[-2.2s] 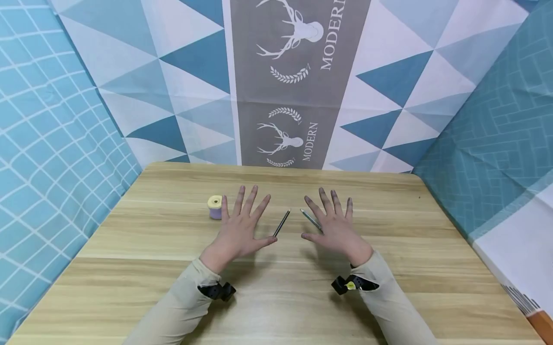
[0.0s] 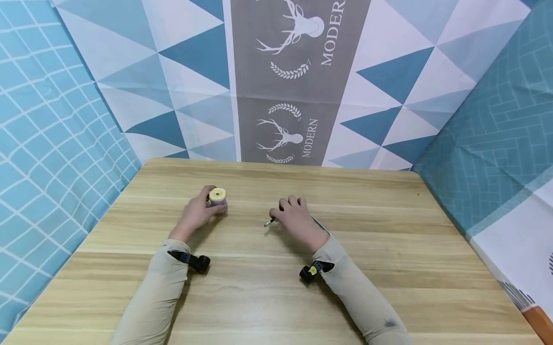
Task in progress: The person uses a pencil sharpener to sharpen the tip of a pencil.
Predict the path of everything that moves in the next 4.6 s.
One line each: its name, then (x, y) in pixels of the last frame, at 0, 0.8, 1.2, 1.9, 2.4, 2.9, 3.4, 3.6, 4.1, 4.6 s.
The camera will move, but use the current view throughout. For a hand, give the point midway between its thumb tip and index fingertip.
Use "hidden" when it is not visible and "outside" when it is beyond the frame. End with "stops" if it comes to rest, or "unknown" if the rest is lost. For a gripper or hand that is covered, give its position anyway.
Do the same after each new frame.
purple pencil sharpener with yellow top: (218, 199) (241, 197) (257, 210) (261, 203) (263, 204) (264, 210) (264, 213) (266, 214) (263, 214) (269, 219)
dark striped pencil: (276, 218) (291, 189) (293, 191) (299, 199) (294, 200) (293, 209) (292, 214) (292, 215) (291, 214) (295, 222)
left hand: (214, 196) (241, 198) (256, 208) (256, 205) (260, 204) (265, 206) (266, 209) (266, 211) (264, 212) (269, 217)
right hand: (269, 221) (279, 205) (291, 198) (303, 202) (291, 202) (283, 209) (282, 213) (282, 216) (278, 218) (283, 222)

